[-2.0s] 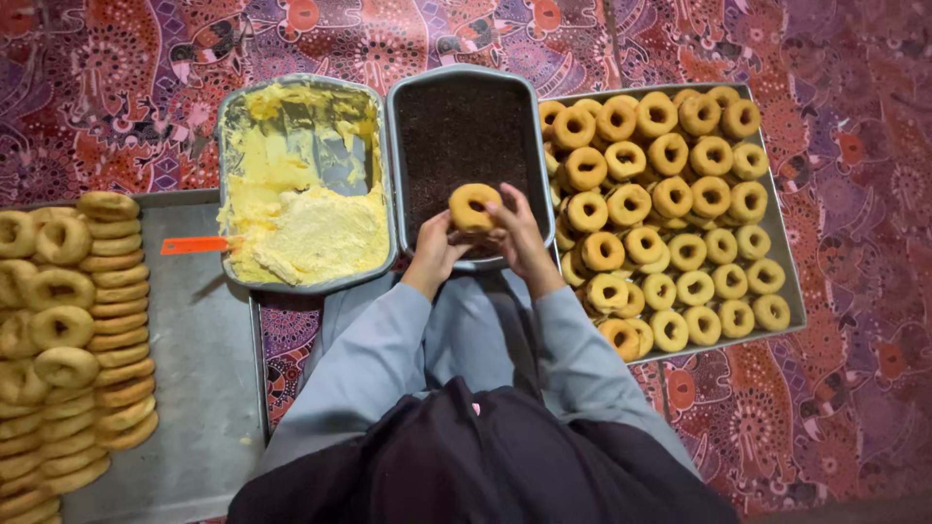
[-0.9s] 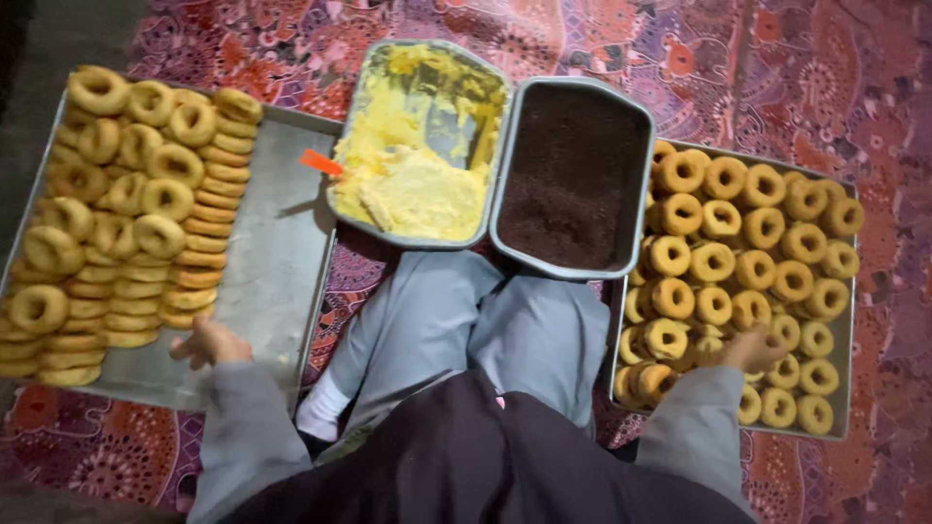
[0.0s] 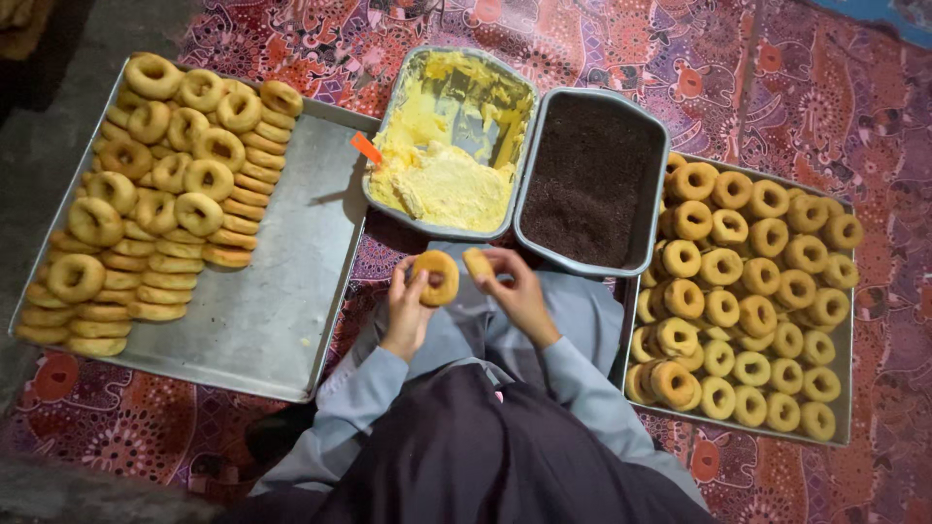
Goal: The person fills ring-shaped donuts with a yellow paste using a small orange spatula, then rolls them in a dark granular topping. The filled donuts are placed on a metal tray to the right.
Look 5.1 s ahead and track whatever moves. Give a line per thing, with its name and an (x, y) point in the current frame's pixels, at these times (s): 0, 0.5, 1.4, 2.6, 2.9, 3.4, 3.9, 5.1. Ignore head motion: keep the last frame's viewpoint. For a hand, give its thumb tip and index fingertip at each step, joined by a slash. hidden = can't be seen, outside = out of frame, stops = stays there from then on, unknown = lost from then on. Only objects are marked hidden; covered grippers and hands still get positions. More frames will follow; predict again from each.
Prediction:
golden ring donut: (434, 278) (415, 261) (410, 239) (445, 250) (480, 238) (486, 243) (506, 242) (599, 209)
golden ring donut: (479, 268) (449, 196) (426, 216) (473, 232) (502, 245) (517, 245) (567, 202) (628, 191)
left hand: (422, 271)/(420, 259) (383, 244)/(417, 245) (387, 227)/(414, 215) (427, 234)/(455, 224) (466, 262)/(471, 244) (473, 249)/(487, 237) (485, 237)/(502, 232) (579, 196)/(593, 198)
right hand: (472, 281)/(478, 253) (447, 216)/(446, 205) (428, 241)/(425, 225) (485, 259)/(475, 239) (518, 242)/(513, 237) (506, 272)/(518, 237) (552, 221)/(563, 200) (632, 200)/(633, 189)

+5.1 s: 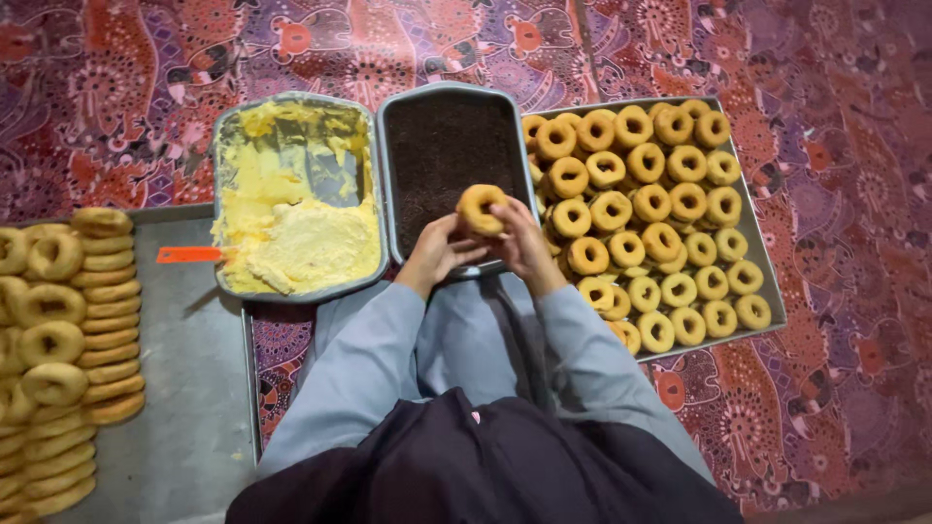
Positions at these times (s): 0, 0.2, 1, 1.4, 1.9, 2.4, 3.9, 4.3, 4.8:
golden ring donut: (475, 226) (583, 222) hidden hidden hidden hidden hidden hidden hidden
golden ring donut: (484, 208) (601, 214) (708, 244) (705, 246) (702, 249) stops
pale golden ring donut: (55, 384) (55, 384) (55, 384) (55, 384) (31, 392) (308, 367) (289, 343) (302, 331) (437, 243)
pale golden ring donut: (51, 344) (51, 344) (51, 344) (51, 344) (37, 350) (330, 354) (278, 308) (293, 332) (481, 236)
left hand: (452, 218)/(469, 213) (459, 220)/(440, 193) (188, 410)/(171, 407) (86, 397)/(79, 417) (54, 338)/(39, 359) (314, 358)/(304, 335) (275, 343)/(293, 324) (285, 330)/(312, 308) (440, 254)/(432, 242)
right hand: (497, 209)/(498, 195) (609, 216)/(599, 212) (726, 243)/(728, 243) (696, 250)/(714, 242) (585, 262)/(601, 248) (345, 344)/(339, 317) (307, 323)/(295, 311) (327, 345)/(311, 333) (494, 231)/(490, 222)

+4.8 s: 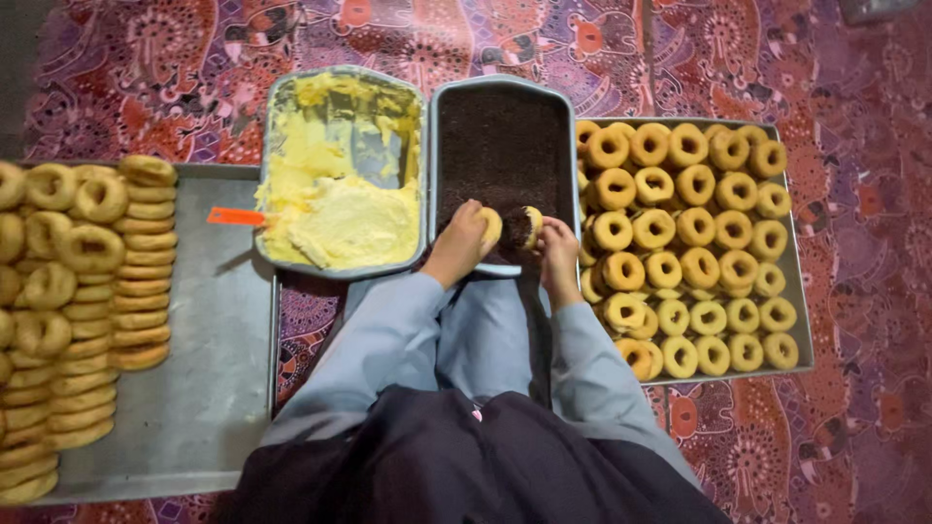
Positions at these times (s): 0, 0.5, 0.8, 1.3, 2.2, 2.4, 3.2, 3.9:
pale golden ring donut: (488, 229) (482, 228) (522, 221) (784, 288) hidden hidden hidden hidden
pale golden ring donut: (530, 227) (498, 207) (532, 216) (796, 281) (774, 280) stops
golden ring donut: (140, 358) (140, 358) (140, 358) (140, 358) (140, 358) (137, 354) (362, 355) (325, 342)
golden ring donut: (140, 338) (140, 338) (140, 338) (140, 338) (140, 338) (141, 343) (380, 340) (317, 332)
left hand: (487, 240)/(480, 227) (466, 211)/(484, 206) (493, 218)/(508, 219) (429, 309)/(428, 283) (158, 348)/(93, 358) (148, 325)/(123, 345) (371, 368)/(353, 350) (295, 320)/(330, 306)
right hand: (542, 224)/(538, 215) (514, 220)/(523, 200) (550, 215)/(539, 207) (821, 281)/(808, 270) (736, 244)/(767, 242) (627, 246)/(658, 236) (392, 319)/(383, 312) (340, 352)/(331, 333)

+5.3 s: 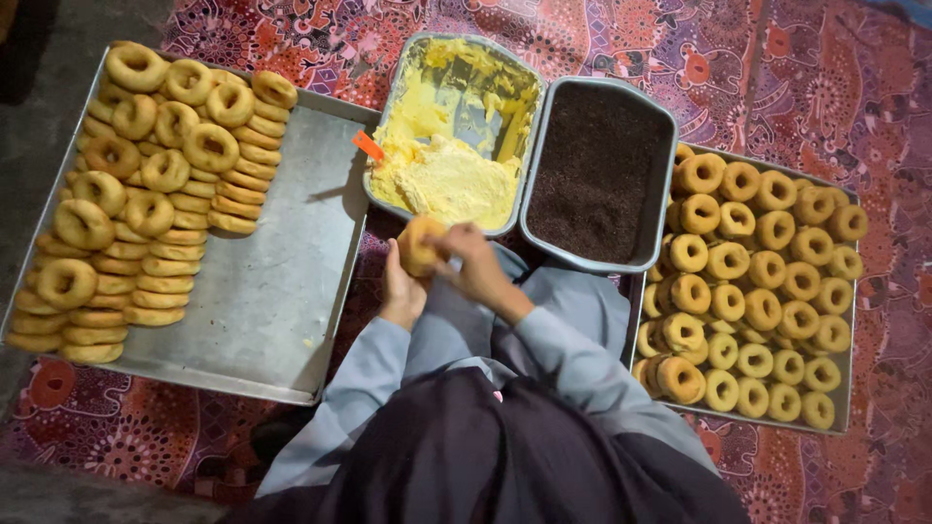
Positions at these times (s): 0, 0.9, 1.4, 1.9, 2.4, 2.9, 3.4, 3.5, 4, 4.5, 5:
golden ring donut: (412, 255) (425, 252) (534, 232) (571, 204) (596, 211) (728, 349) hidden hidden hidden hidden hidden
golden ring donut: (424, 240) (452, 242) (598, 236) (631, 223) (617, 199) (745, 344) (720, 345) stops
golden ring donut: (232, 223) (232, 223) (232, 223) (232, 223) (232, 223) (232, 223) (232, 223) (232, 223) (349, 266) (456, 282) (399, 272)
browned ring donut: (236, 208) (236, 208) (236, 208) (236, 208) (236, 208) (236, 208) (236, 208) (236, 208) (353, 250) (479, 270) (432, 198)
left hand: (390, 241)/(418, 232) (404, 242)/(432, 233) (532, 220)/(539, 219) (573, 190)/(575, 197) (585, 195)/(598, 197) (451, 219)/(442, 200) (242, 240)/(218, 247) (240, 212)/(194, 218) (335, 256)/(320, 268) (435, 267)/(453, 258) (368, 257)/(400, 255)
right hand: (438, 269)/(431, 247) (457, 267)/(454, 242) (595, 236)/(604, 227) (648, 228)/(646, 212) (644, 210)/(645, 194) (763, 349)/(752, 341) (740, 341)/(741, 346) (754, 339)/(771, 343) (586, 278)/(591, 258) (487, 298)/(489, 273) (430, 226)/(425, 207)

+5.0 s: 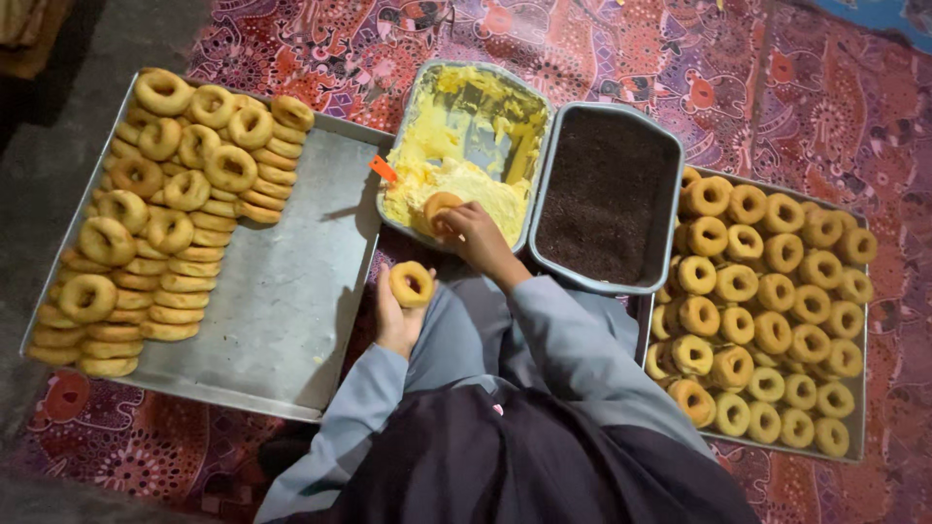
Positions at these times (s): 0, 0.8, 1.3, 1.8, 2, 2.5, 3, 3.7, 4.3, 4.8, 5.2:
golden ring donut: (411, 284) (410, 254) (409, 254) (409, 245) (428, 252) (511, 243) (572, 217) (603, 226) (730, 405) hidden hidden
browned ring donut: (444, 211) (437, 211) (444, 207) (452, 238) (445, 237) (586, 225) (624, 236) (620, 212) (746, 400) (729, 399) (725, 400)
left hand: (381, 269)/(411, 268) (381, 248)/(404, 235) (377, 248)/(403, 233) (382, 248)/(406, 231) (406, 246)/(429, 233) (487, 237)/(502, 232) (570, 222)/(565, 223) (584, 214)/(601, 214) (458, 250)/(473, 252) (255, 237)/(215, 239) (281, 188)/(256, 185)
right hand: (442, 238)/(437, 220) (440, 236)/(433, 215) (446, 233)/(438, 212) (453, 269)/(443, 244) (453, 262)/(449, 238) (578, 237)/(580, 228) (645, 244)/(635, 230) (641, 220)/(641, 211) (756, 409)/(757, 406) (740, 394)/(735, 399) (744, 337)/(760, 341)

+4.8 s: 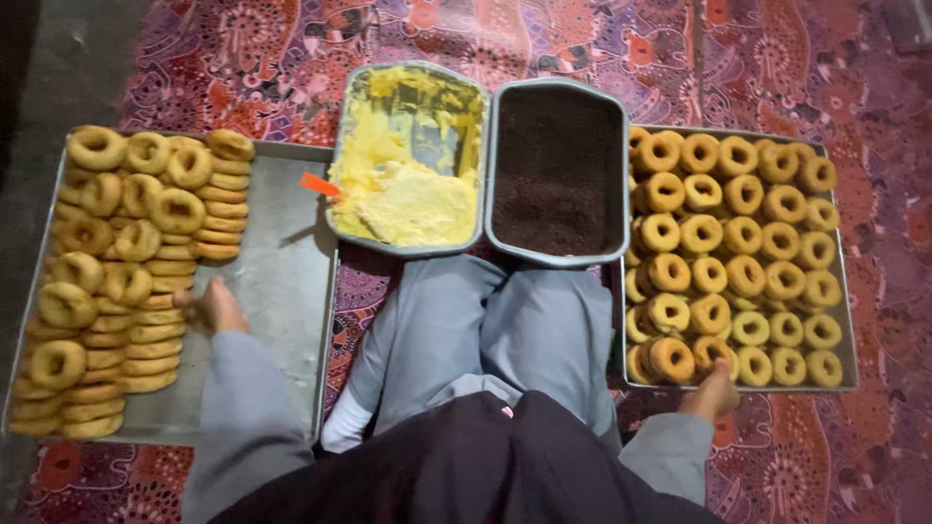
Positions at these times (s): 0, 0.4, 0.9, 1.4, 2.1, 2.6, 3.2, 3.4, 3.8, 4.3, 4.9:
golden ring donut: (214, 252) (220, 233) (379, 297) (385, 296) (382, 268) (382, 262) (378, 270) (387, 275) (389, 269) (387, 273) (520, 222)
golden ring donut: (218, 237) (225, 221) (386, 279) (397, 268) (421, 217) (422, 218) (387, 255) (427, 230) (412, 265) (421, 229) (566, 219)
left hand: (221, 275)/(182, 284) (240, 222)/(214, 224) (372, 293)/(353, 289) (356, 273)/(386, 262) (359, 272)/(375, 255) (361, 271)/(375, 254) (360, 277)/(375, 259) (364, 282)/(378, 265) (370, 278)/(382, 261) (364, 282)/(378, 264) (519, 227)/(514, 222)
right hand: (723, 350)/(720, 356) (713, 294)/(729, 294) (419, 315)/(403, 285) (404, 291)/(399, 268) (415, 229)/(407, 219) (414, 228)/(406, 218) (399, 276)/(388, 256) (422, 241)/(413, 229) (409, 290)/(401, 271) (421, 240)/(411, 228) (561, 229)/(557, 220)

